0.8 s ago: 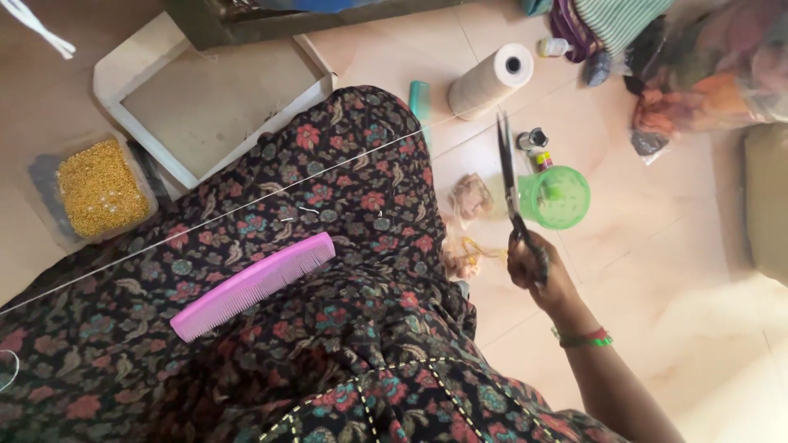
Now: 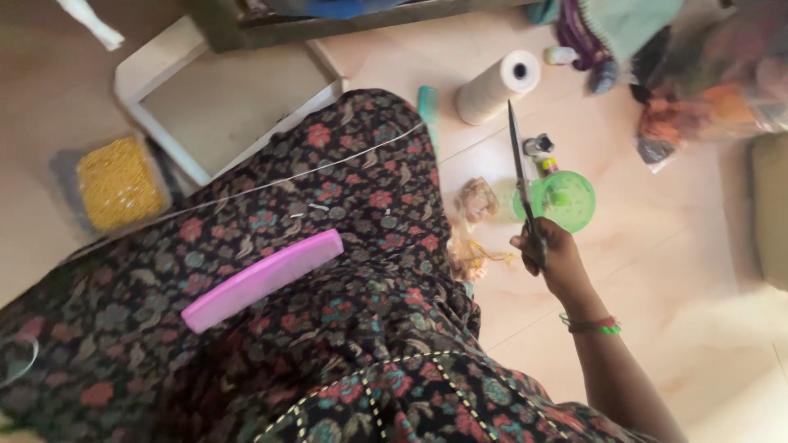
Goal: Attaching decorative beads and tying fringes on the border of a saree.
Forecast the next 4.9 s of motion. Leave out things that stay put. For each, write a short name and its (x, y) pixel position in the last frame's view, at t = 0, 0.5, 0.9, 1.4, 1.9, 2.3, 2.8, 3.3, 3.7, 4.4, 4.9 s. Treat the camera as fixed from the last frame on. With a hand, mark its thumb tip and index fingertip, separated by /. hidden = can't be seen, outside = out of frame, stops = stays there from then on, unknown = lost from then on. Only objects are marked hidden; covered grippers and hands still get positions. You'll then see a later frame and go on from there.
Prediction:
black-handled scissors: (524, 194) (383, 231) (350, 249) stops
long white thread: hidden (216, 156) (246, 203) (216, 225) (215, 201) (163, 250) (190, 217) (223, 175) (276, 169) (288, 129) (316, 192)
right hand: (512, 241)/(526, 243) (433, 236)/(417, 215) (255, 236)/(230, 226) (274, 215)/(259, 216) (275, 201)/(265, 198) (272, 251)/(269, 251) (273, 160)/(268, 172) (408, 104)/(406, 100) (493, 66)/(493, 43) (349, 149)/(342, 130) (399, 133)/(392, 129)

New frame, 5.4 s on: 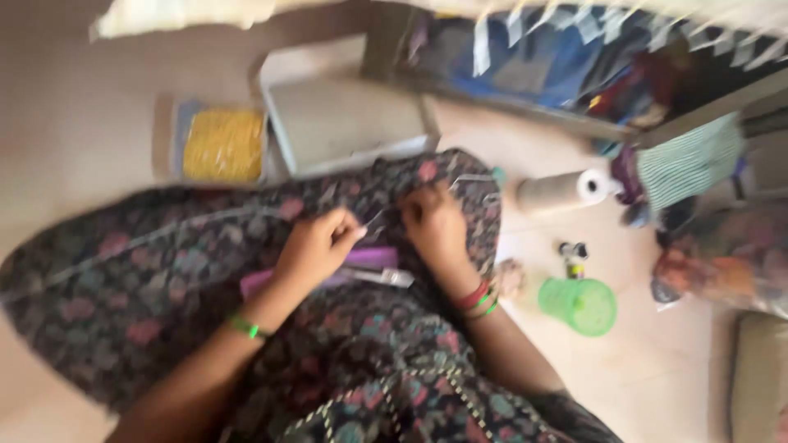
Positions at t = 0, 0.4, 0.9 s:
long white thread: (374, 221) (388, 223) (387, 209)
left hand: (363, 230)/(351, 230) (369, 236)/(359, 235) (372, 216)/(363, 203)
right hand: (410, 203)/(411, 200) (421, 200)/(423, 195) (444, 188)/(444, 184)

